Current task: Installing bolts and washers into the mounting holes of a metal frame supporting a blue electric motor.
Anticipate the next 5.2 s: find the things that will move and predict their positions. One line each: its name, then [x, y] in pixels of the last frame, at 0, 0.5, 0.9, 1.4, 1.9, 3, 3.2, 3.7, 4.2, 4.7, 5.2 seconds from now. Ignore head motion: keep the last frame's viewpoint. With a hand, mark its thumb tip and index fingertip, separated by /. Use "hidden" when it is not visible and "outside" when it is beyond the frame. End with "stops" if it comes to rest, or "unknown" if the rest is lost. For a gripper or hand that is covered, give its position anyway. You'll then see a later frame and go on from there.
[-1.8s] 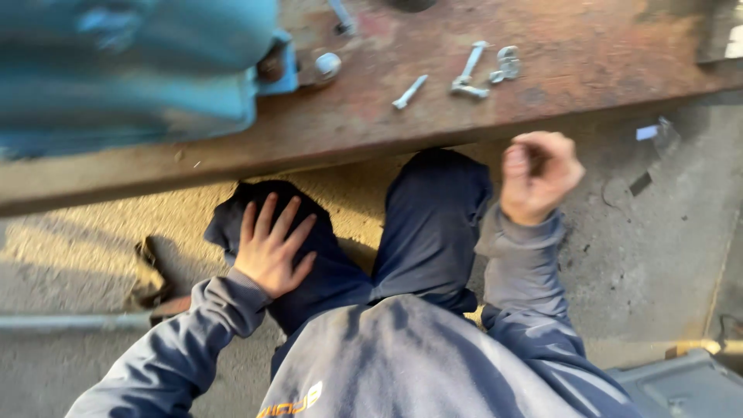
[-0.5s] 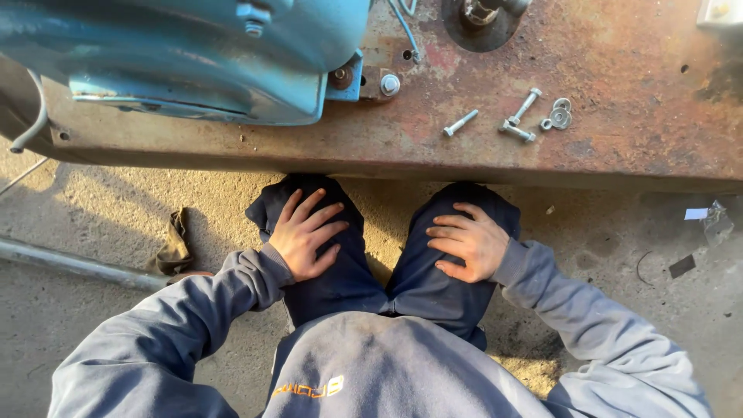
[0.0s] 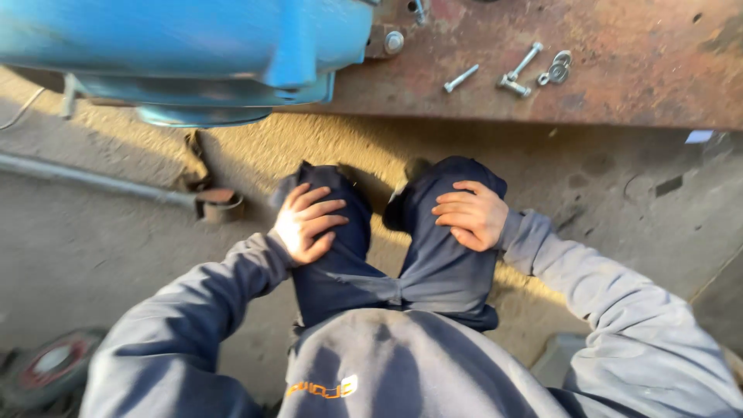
silver hex bolt: [461, 78] [461, 78] [461, 78] [461, 78] [448, 89] [439, 126] [448, 131] [459, 113] [420, 161] [471, 143] [469, 146]
silver hex bolt: [517, 88] [517, 88] [517, 88] [517, 88] [509, 84] [477, 136] [492, 135] [504, 97] [517, 70] stops
flat metal washer: [558, 72] [558, 72] [558, 72] [558, 72] [558, 72] [558, 72] [558, 72] [558, 72] [558, 64] [559, 56] [487, 146]
left hand: [329, 237]/[342, 219] [364, 312]/[367, 300] [311, 241]/[311, 227] [448, 131]/[437, 76] [444, 104]/[443, 69] [458, 122]/[455, 122] [473, 126]/[466, 138] [476, 117]/[474, 103] [427, 157]/[431, 159] [475, 157]/[475, 132] [471, 153]/[470, 137]
right hand: [456, 229]/[442, 220] [391, 302]/[391, 289] [386, 238]/[387, 229] [534, 102]/[548, 72] [524, 92]/[540, 75] [493, 141]/[498, 131] [501, 139]/[504, 131] [520, 98]/[521, 90] [561, 71]/[575, 47] [573, 50]/[591, 33] [505, 131]/[493, 127]

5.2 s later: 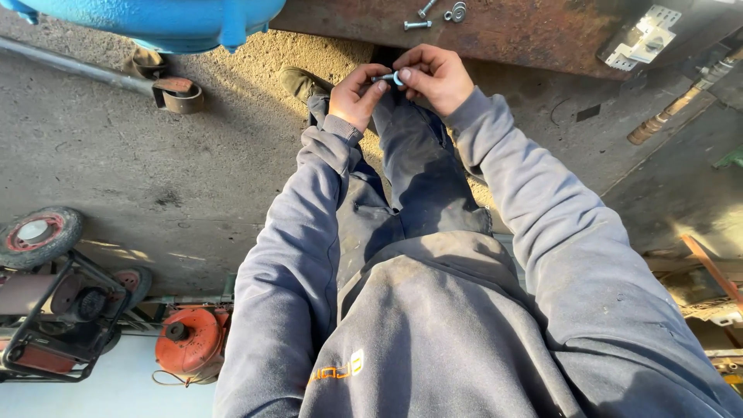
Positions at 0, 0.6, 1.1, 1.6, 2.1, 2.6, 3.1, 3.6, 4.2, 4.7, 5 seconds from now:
silver hex bolt: [384, 78] [381, 75] [379, 84] [382, 70] [379, 72] [376, 86] [349, 93] [208, 137] [77, 60] outside outside
flat metal washer: [398, 79] [380, 75] [389, 84] [389, 60] [378, 75] [373, 91] [351, 97] [214, 142] [164, 51] outside outside
small hex nut: [448, 15] [448, 15] [448, 15] [448, 15] [448, 15] [445, 19] [442, 22] [229, 134] [102, 95] [120, 64] [98, 52]
left hand: [384, 84]/[386, 71] [376, 83]/[381, 65] [371, 86]/[377, 73] [376, 87]/[372, 71] [382, 88]/[367, 56] [380, 101]/[373, 86] [355, 105]/[354, 92] [213, 151]/[214, 137] [77, 64]/[79, 41] outside outside
right hand: [404, 72]/[399, 67] [384, 83]/[383, 64] [393, 89]/[386, 70] [394, 70]/[394, 55] [390, 77]/[391, 62] [432, 38]/[434, 17] [438, 29]/[444, 20] [226, 144]/[226, 132] [97, 96]/[97, 78] [117, 64]/[120, 54] [88, 50]/[93, 38]

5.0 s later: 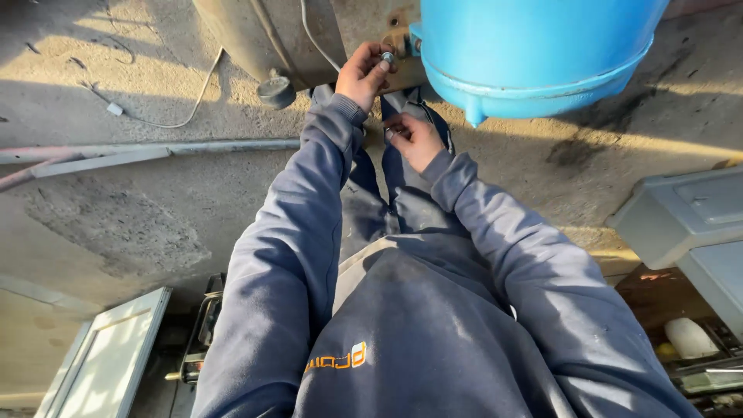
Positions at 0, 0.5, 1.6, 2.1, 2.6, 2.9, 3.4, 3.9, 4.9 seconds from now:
small hex nut: [391, 132] [376, 128] hidden [333, 47] hidden hidden hidden hidden hidden
left hand: [386, 62]/[389, 49] [376, 61]/[378, 49] [355, 79]/[366, 75] [338, 47]/[340, 36] [332, 20]/[360, 10] [320, 15]/[378, 33] [325, 14]/[371, 11] [337, 11]/[380, 6] [344, 8]/[390, 6]
right hand: [388, 134]/[386, 124] [374, 130]/[372, 121] [360, 92]/[361, 81] [370, 91]/[392, 39] [368, 91]/[391, 32] [371, 117]/[391, 55] [366, 104]/[384, 45] [377, 58]/[377, 52] [393, 46]/[399, 37]

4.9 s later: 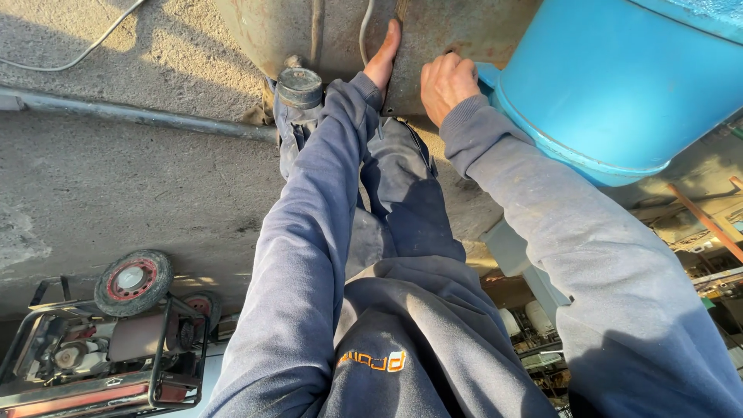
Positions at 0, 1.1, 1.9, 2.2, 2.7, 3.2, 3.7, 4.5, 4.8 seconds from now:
left hand: [390, 25]/[423, 37] [390, 47]/[418, 58] [404, 61]/[409, 70] [408, 64]/[411, 74] [399, 60]/[391, 80] [384, 61]/[384, 84] [378, 48]/[406, 69] [387, 43]/[416, 53] [386, 50]/[413, 61]
right hand: [436, 82]/[446, 76] [435, 80]/[446, 78] [440, 65]/[443, 70] [433, 83]/[444, 69] [432, 81]/[446, 68] [430, 81]/[445, 68] [430, 83]/[443, 65] stops

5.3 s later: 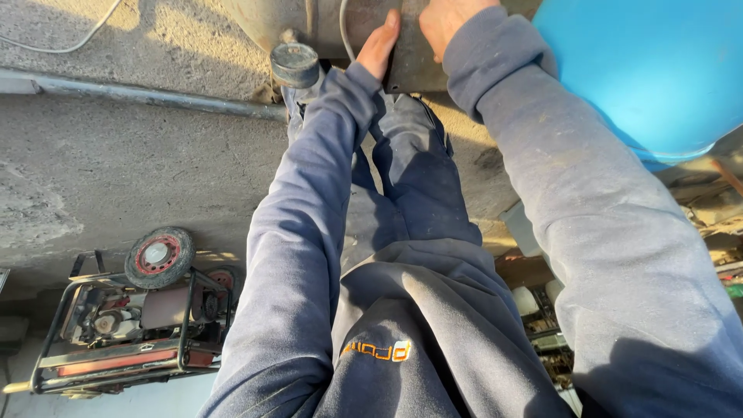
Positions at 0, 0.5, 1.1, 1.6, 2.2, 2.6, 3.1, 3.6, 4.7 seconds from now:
grey power cable: [344, 26] [344, 26] [344, 26] [344, 26] [344, 26] [344, 26] [344, 26] [320, 67] hidden
left hand: [392, 17]/[421, 36] [400, 9]/[424, 13] [426, 34]/[438, 39] [449, 51]/[457, 57] [357, 58]/[357, 38] [409, 87]/[432, 72] [337, 15]/[357, 18] [306, 41]/[318, 23] outside
right hand: [441, 50]/[451, 24] [443, 47]/[451, 30] [444, 22]/[451, 25] [445, 49]/[452, 26] [356, 84]/[351, 77] [351, 54]/[347, 21] [340, 57]/[337, 38] [328, 107]/[352, 75] outside

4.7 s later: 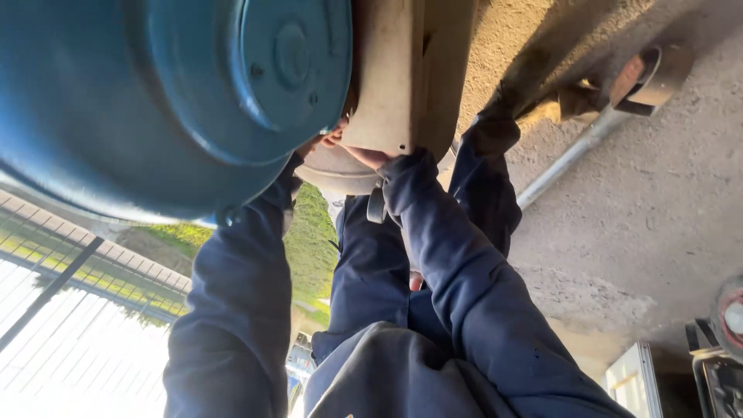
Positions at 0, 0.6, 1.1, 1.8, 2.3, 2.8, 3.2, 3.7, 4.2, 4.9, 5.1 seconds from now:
left hand: [334, 97]/[337, 108] [304, 29]/[301, 46] [323, 56]/[319, 69] [326, 106]/[320, 114] [333, 101]/[323, 110] [361, 100]/[349, 108] [336, 99]/[325, 108] [362, 68]/[348, 80] [390, 124]/[399, 124] [394, 84]/[405, 54] [380, 85]/[387, 67]
right hand: [371, 103]/[350, 115] [355, 107]/[326, 105] [383, 57]/[347, 50] [373, 90]/[339, 87] [373, 74]/[341, 75] [397, 90]/[350, 88] [379, 93]/[347, 89] [376, 113]/[352, 111] [411, 195]/[403, 173] [413, 162]/[345, 120] [422, 156]/[351, 115]

